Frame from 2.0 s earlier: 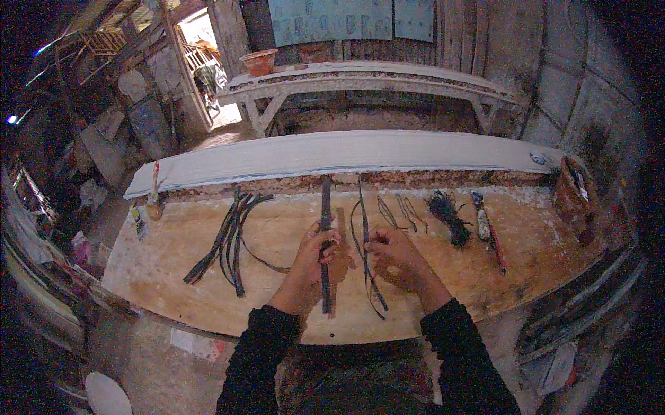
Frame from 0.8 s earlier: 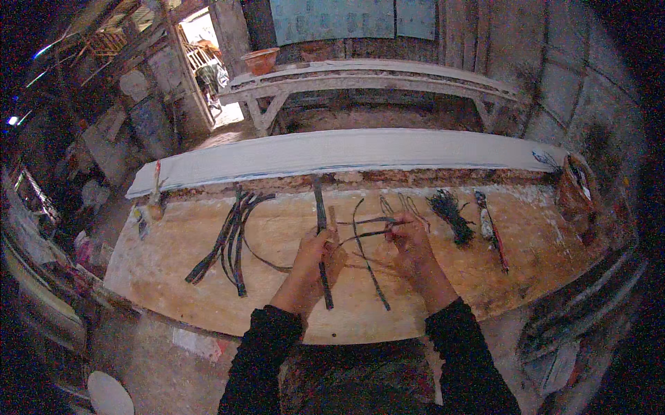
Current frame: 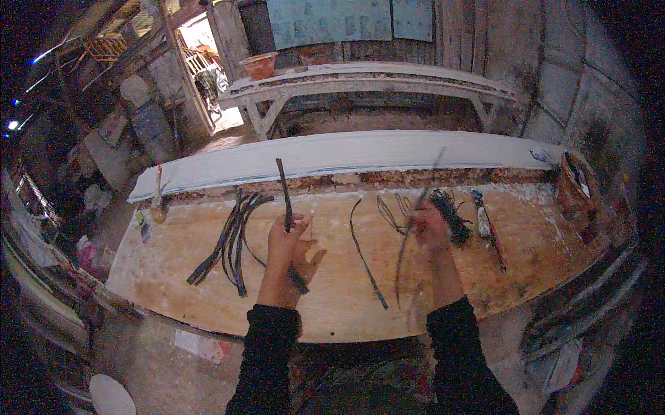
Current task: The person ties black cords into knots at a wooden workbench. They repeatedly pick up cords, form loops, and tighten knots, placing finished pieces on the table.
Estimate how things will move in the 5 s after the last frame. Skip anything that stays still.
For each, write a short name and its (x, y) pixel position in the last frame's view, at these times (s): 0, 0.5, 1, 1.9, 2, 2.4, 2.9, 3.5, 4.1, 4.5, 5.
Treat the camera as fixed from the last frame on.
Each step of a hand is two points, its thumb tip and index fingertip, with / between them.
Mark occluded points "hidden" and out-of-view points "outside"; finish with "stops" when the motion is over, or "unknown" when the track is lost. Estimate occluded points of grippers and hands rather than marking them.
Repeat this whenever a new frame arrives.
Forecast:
wide black strip: (289, 228) (320, 242) (320, 240) (322, 243) (321, 241) (327, 242) (332, 239) (312, 240) (311, 237) (314, 242) (323, 247)
thin black cord: (412, 220) (353, 254) (337, 252) (341, 251) (340, 251) (394, 250) (354, 255) (346, 235) (319, 246) (315, 245) (315, 262)
left hand: (305, 222)/(301, 221) (342, 232)/(344, 236) (338, 233)/(336, 237) (336, 233)/(340, 235) (335, 232)/(338, 234) (344, 230)/(350, 231) (345, 230)/(351, 234) (316, 224)/(323, 230) (304, 219)/(312, 222) (312, 217)/(314, 232) (334, 231)/(341, 225)
right hand: (414, 212)/(414, 211) (352, 255)/(357, 258) (380, 231)/(383, 234) (357, 247)/(361, 254) (361, 241)/(366, 249) (398, 220)/(402, 228) (360, 254)/(366, 262) (362, 262)/(369, 270) (355, 260)/(363, 268) (365, 233)/(366, 242) (383, 215)/(384, 221)

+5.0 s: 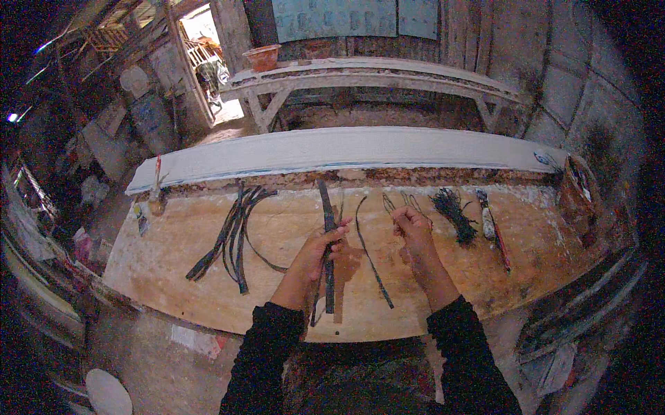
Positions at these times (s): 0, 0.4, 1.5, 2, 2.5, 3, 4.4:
wide black strip: (329, 244) (331, 242) (322, 231) (324, 253) (310, 233) (336, 238) (353, 231)
thin black cord: (321, 259) (322, 256) (342, 241) (336, 256) stops
left hand: (342, 228)/(349, 222) (347, 236)/(349, 223) (333, 221)/(342, 224) (338, 224)/(345, 223) (301, 206)/(323, 201) (337, 221)/(352, 217) (350, 240)/(348, 237)
right hand: (391, 214)/(391, 219) (412, 202)/(412, 207) (487, 219)/(488, 222) (515, 240)/(518, 238) (471, 232)/(469, 222) (336, 237)/(336, 239) (349, 241)/(356, 234)

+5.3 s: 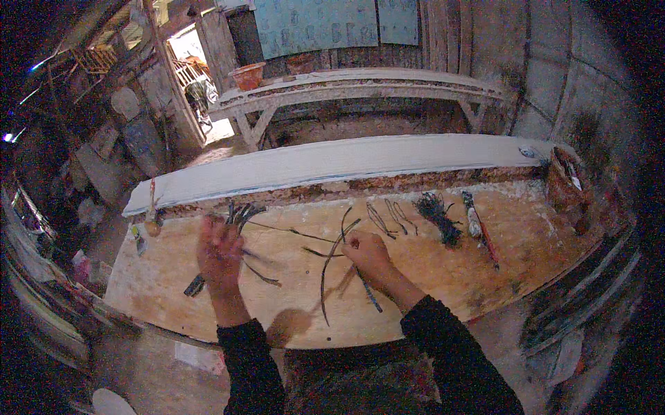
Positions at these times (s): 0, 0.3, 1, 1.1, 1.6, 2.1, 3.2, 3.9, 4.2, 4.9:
wide black strip: (231, 251) (192, 264) (327, 235) (328, 234) (317, 227) (298, 241) (345, 213) (336, 217) (325, 219) (308, 233)
narrow black strip: (330, 241) (347, 247) (339, 265) stops
left hand: (198, 224)/(206, 218) (159, 232)/(166, 231) (328, 258)/(318, 238) (322, 256)/(311, 236) (297, 246)/(284, 225) (253, 225)/(253, 222) (338, 250)/(340, 243) (338, 248)/(339, 247) stops
right hand: (343, 248)/(348, 248) (346, 249)/(351, 246) (377, 207)/(354, 225) (365, 216)/(351, 232) (354, 229)/(346, 220) (346, 260)/(341, 257) (340, 241)/(344, 242) (339, 244)/(343, 242) (338, 244)/(339, 239) (339, 246)/(341, 245)

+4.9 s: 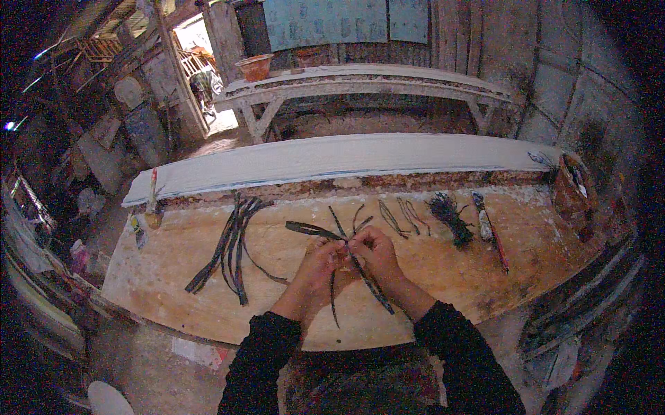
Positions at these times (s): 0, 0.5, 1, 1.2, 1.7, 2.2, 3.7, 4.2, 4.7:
wide black strip: (318, 231) (322, 232) (330, 225) (346, 217) (342, 227) (334, 222) (360, 218) (357, 222) (351, 225)
left hand: (346, 248)/(345, 248) (341, 242)/(336, 243) (339, 240)/(331, 241) (342, 241)/(335, 241) (342, 240)/(337, 237) (344, 240)/(341, 238) (342, 240)/(338, 231) (343, 244)/(333, 223) (343, 241)/(329, 220)

